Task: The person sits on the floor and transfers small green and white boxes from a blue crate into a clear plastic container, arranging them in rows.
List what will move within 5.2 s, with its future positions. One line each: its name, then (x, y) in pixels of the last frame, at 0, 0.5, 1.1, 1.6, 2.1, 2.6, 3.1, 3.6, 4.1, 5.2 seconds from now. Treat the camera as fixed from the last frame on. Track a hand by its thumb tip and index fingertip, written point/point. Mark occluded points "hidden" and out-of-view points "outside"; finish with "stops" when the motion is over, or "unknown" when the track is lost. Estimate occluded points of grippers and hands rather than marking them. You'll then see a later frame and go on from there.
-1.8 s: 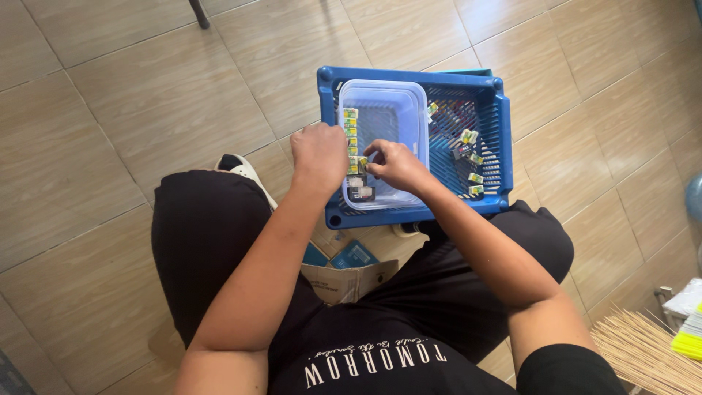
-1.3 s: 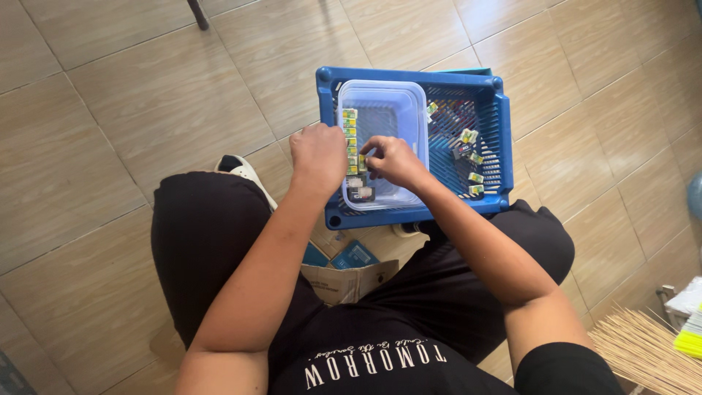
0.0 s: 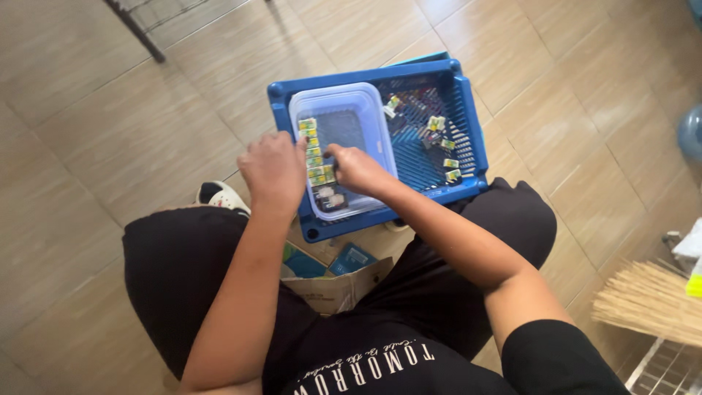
pair of small green and white boxes: (437, 124) hidden hidden hidden (398, 159) (375, 160) (373, 153) (373, 155) (375, 159) (386, 164)
small green and white box: (392, 105) (392, 105) (392, 105) (393, 119) (389, 163) (361, 176) (361, 176) (359, 173) (361, 177) (373, 182)
left hand: (304, 140)/(287, 150) (339, 130)/(329, 112) (338, 131)/(335, 122) (329, 125)/(326, 117) (362, 154)/(369, 150) (354, 157)/(363, 152) (352, 151)/(358, 147) (354, 149)/(358, 149) (358, 153)/(364, 155) (367, 158)/(373, 150)
right hand: (337, 167)/(326, 153) (408, 126)/(401, 110) (403, 117)/(406, 96) (385, 134)/(382, 110) (383, 175)/(379, 147) (378, 182)/(376, 151) (372, 165)/(377, 151) (379, 166)/(379, 144) (372, 167)/(380, 150) (383, 173)/(385, 151)

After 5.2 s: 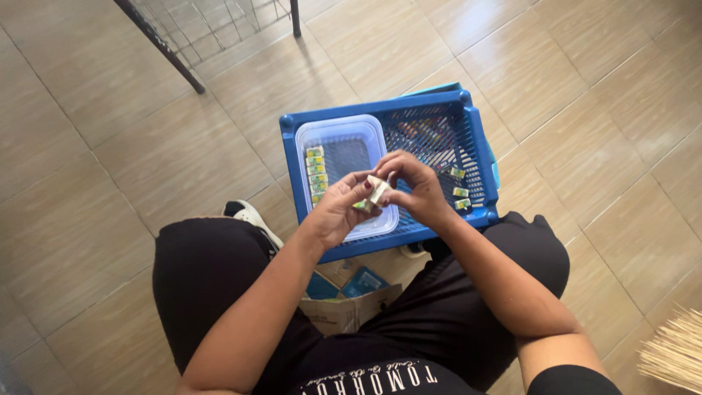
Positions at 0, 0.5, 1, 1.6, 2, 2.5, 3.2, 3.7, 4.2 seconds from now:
pair of small green and white boxes: (377, 189) (385, 173) (368, 184) (345, 154) (346, 166) (345, 170) (347, 177) (343, 179) (326, 182)
small green and white box: (363, 205) (359, 200) (329, 186) (292, 169) (282, 171) (281, 174) (289, 176) (291, 175) (308, 168)
left hand: (366, 183)/(375, 176) (385, 201)/(378, 174) (366, 191)/(358, 179) (283, 139)/(290, 133) (273, 139)/(282, 130) (273, 143)/(283, 136) (282, 145)/(292, 139) (284, 144)/(295, 139) (287, 145)/(309, 140)
right hand: (380, 197)/(381, 176) (389, 178)/(389, 158) (374, 193)/(362, 175) (339, 156)/(347, 153) (340, 163)/(350, 170) (347, 170)/(349, 166) (347, 171)/(344, 171) (343, 175)/(340, 169) (325, 163)/(316, 148)

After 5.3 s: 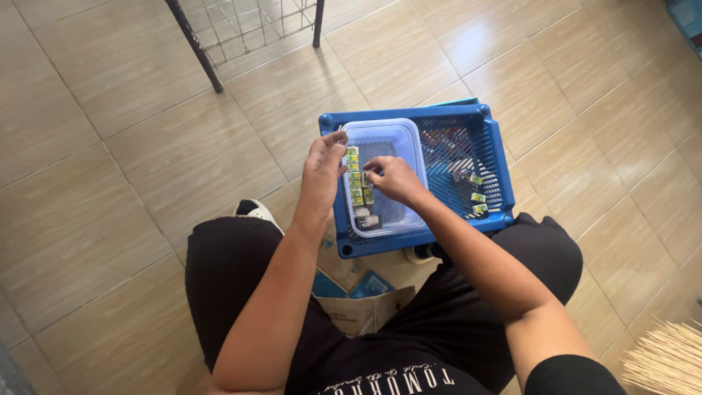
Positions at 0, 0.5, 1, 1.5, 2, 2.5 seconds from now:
left hand: (339, 144)/(344, 135) (345, 143)/(353, 136) (355, 143)/(363, 139) (356, 141)/(364, 137) (354, 144)/(361, 139) (350, 146)/(356, 139)
right hand: (367, 174)/(365, 168) (378, 169)/(378, 154) (463, 176)/(462, 170) (464, 174)/(462, 172) (465, 199)/(459, 193) (455, 180)/(445, 167)

